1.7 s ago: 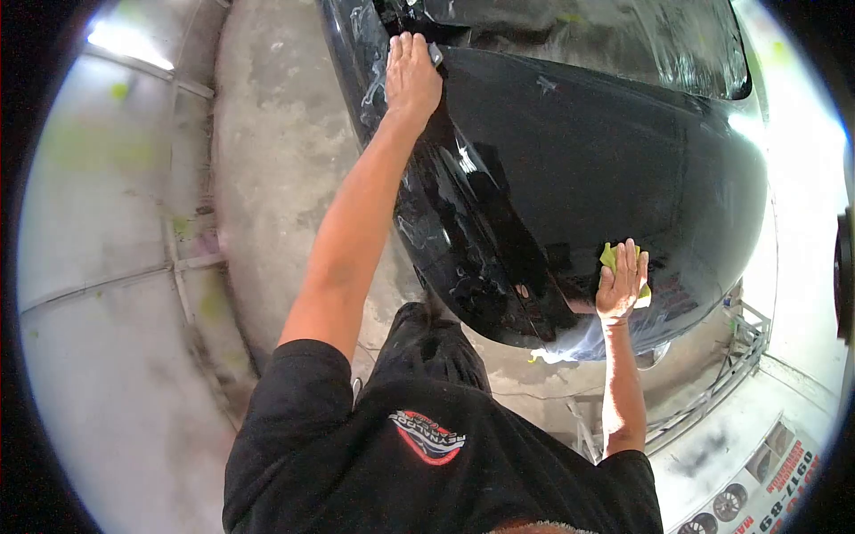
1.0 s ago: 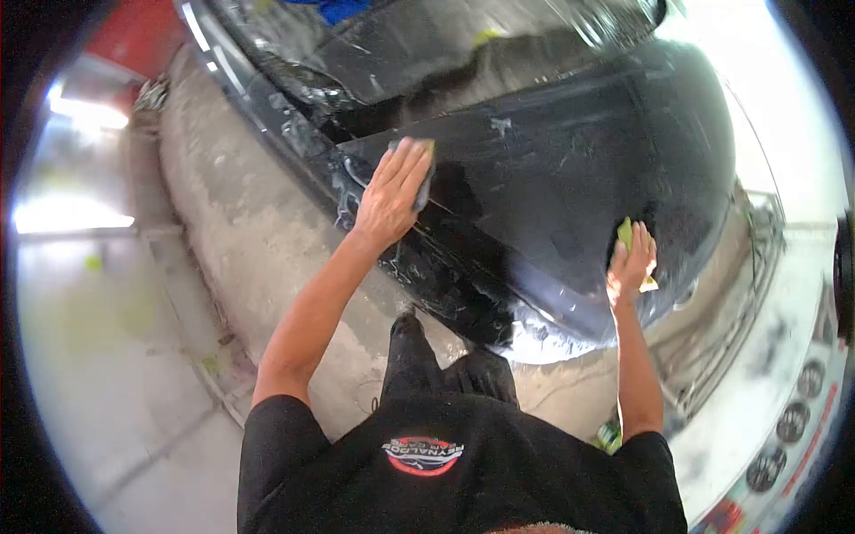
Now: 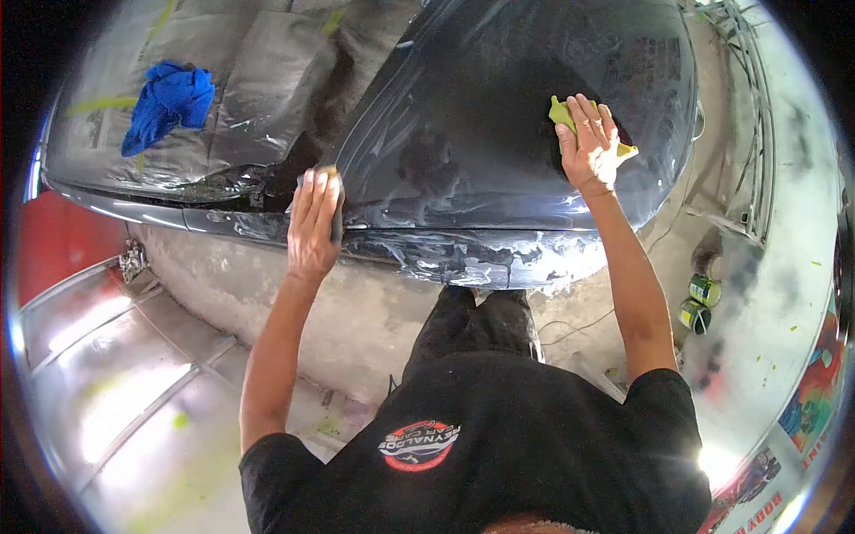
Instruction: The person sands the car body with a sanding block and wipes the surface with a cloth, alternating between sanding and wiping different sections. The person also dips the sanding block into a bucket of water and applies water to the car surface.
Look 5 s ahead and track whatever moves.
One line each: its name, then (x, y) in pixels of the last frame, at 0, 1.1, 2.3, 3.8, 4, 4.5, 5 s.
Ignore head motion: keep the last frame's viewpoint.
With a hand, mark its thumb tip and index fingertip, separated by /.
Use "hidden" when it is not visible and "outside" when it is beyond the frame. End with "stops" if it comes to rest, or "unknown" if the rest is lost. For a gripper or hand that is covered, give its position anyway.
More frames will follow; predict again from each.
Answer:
yellow-green cloth: (584, 128) (578, 129) hidden (635, 337) (632, 335) (634, 335) (637, 320)
grey and yellow sanding block: (327, 202) (392, 201) hidden hidden hidden hidden hidden
left hand: (343, 198)/(342, 166) (389, 221)/(402, 192) (573, 231)/(600, 224) (656, 225)/(661, 219) (669, 199)/(673, 194) (668, 206)/(671, 199) (640, 226)/(651, 221)
right hand: (560, 123)/(570, 99) (560, 122)/(567, 99) (644, 171)/(652, 166) (644, 332)/(638, 335) (642, 333)/(634, 338) (643, 335)/(634, 339) (646, 319)/(638, 322)

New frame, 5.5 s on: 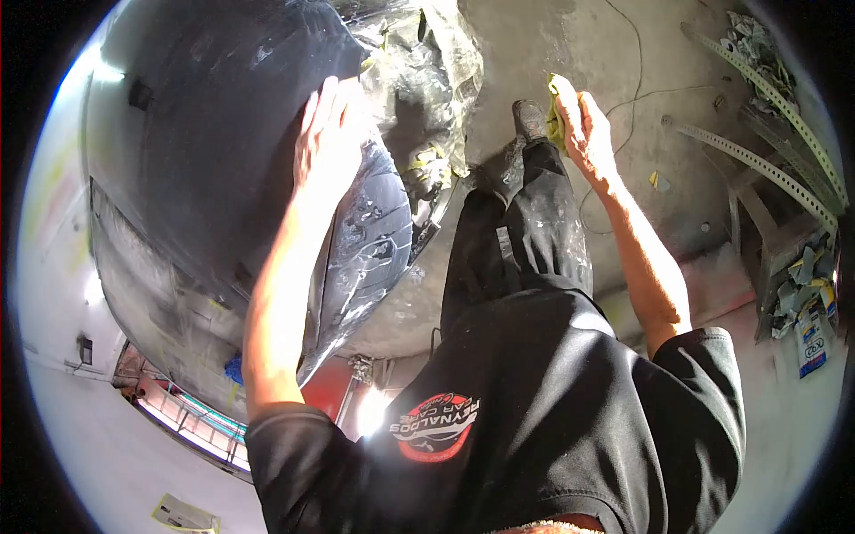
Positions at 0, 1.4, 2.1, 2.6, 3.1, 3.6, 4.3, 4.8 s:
yellow-green cloth: (556, 113) hidden (261, 320) (284, 344) (234, 309) stops
grey and yellow sanding block: hidden (351, 308) (262, 278) (257, 221) (269, 248) (290, 127) (324, 137) (316, 54)
left hand: (358, 108)/(358, 80) (357, 317)/(334, 290) (292, 321)/(266, 323) (303, 342)/(286, 345) (249, 309)/(237, 307) stops
right hand: (561, 97)/(564, 109) (352, 329)/(324, 255) (275, 291)/(273, 277) (275, 227)/(250, 216) (287, 247)/(256, 242) (306, 145)/(302, 113) (337, 145)/(336, 119) (327, 74)/(334, 52)

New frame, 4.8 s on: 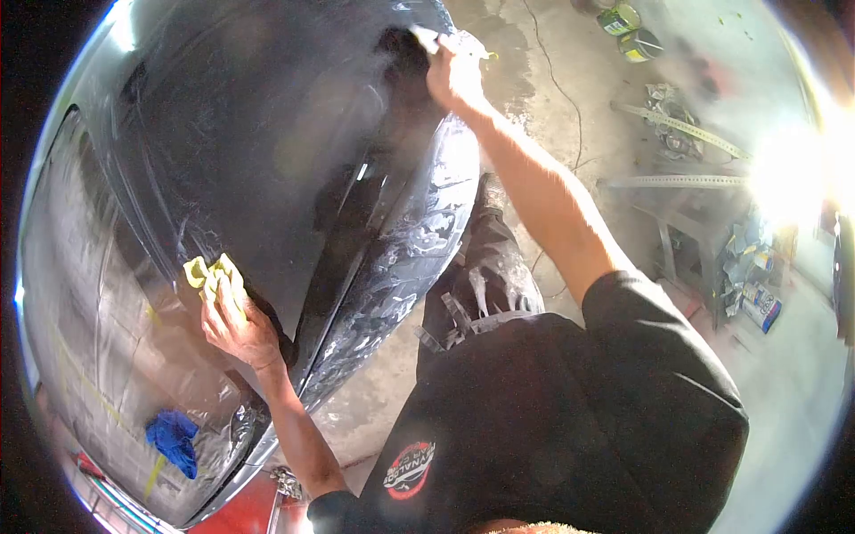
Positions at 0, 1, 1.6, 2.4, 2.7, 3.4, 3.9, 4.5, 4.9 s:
yellow-green cloth: (215, 283) (215, 279) (215, 280) (217, 290) (246, 397) (323, 458) (234, 364) (237, 369) (238, 371)
grey and yellow sanding block: (429, 41) (436, 1) (387, 63) (312, 202) (327, 247) (274, 353) (136, 211) (116, 171) (136, 202)
left hand: (238, 289)/(221, 275) (243, 290)/(222, 276) (239, 291)/(223, 275) (240, 305)/(219, 297) (253, 402)/(237, 402) (319, 464)/(308, 459) (255, 362)/(232, 364) (260, 364)/(234, 366) (262, 361)/(232, 366)
right hand: (432, 58)/(438, 48) (427, 24)/(434, 18) (407, 57)/(401, 36) (334, 214)/(302, 190) (349, 240)/(308, 249) (291, 336)/(264, 353) (151, 217)/(138, 212) (125, 180)/(119, 172) (139, 202)/(127, 194)

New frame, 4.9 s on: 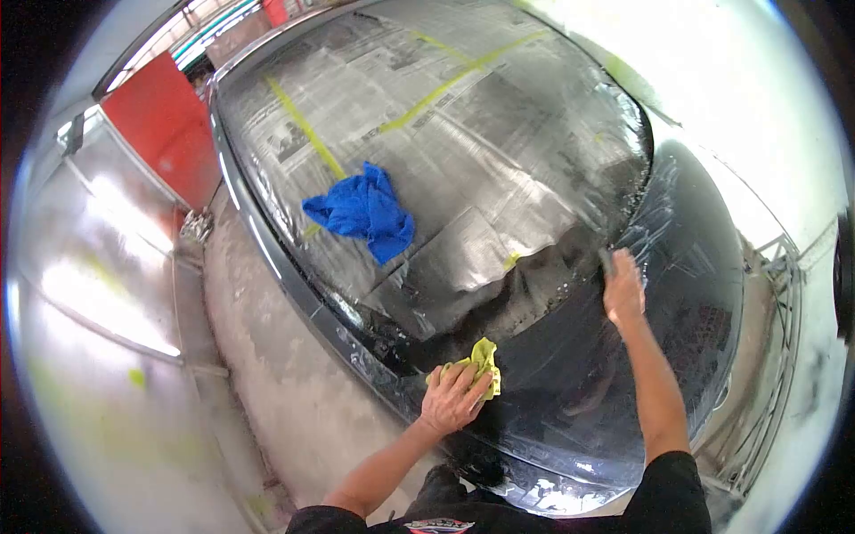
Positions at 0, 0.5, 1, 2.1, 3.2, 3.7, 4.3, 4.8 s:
yellow-green cloth: (474, 368) (480, 366) (479, 365) (474, 371) (491, 372) (492, 373) (492, 369) (560, 399)
grey and yellow sanding block: (609, 263) (614, 249) (635, 213) (600, 419) (565, 377) (525, 348) (518, 395) (650, 450)
left hand: (481, 395)/(491, 374) (481, 391)/(492, 371) (483, 389)/(487, 370) (484, 398)/(489, 375) (492, 391)/(496, 370) (497, 390)/(494, 367) (488, 383)/(492, 364) (565, 421)/(566, 396)
right hand: (611, 270)/(616, 253) (618, 258)/(622, 240) (632, 224)/(635, 218) (584, 427)/(592, 409) (573, 401)/(571, 374) (537, 369)/(534, 340) (521, 420)/(524, 393) (645, 460)/(649, 451)

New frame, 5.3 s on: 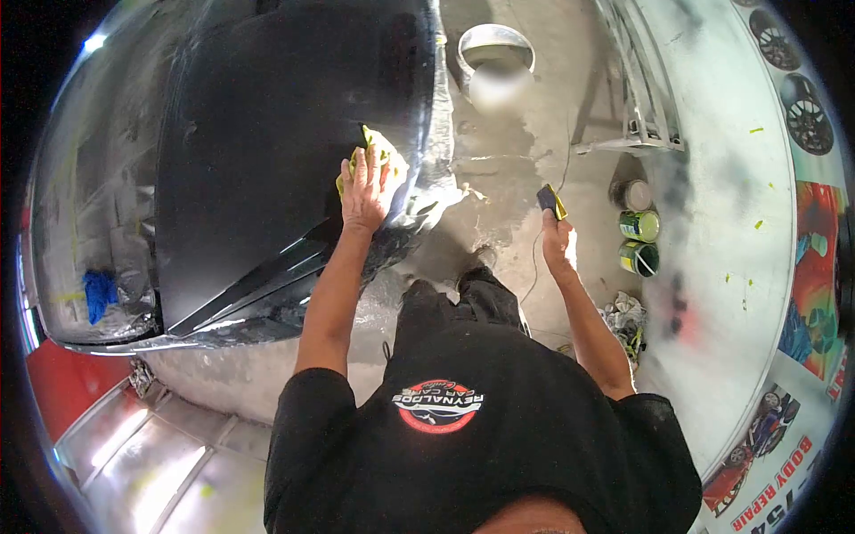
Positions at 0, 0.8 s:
yellow-green cloth: (374, 160) (421, 16)
grey and yellow sanding block: (550, 203) (616, 67)
left hand: (386, 182)/(386, 161) (425, 28)/(426, 16)
right hand: (544, 208)/(544, 225) (613, 65)/(608, 85)

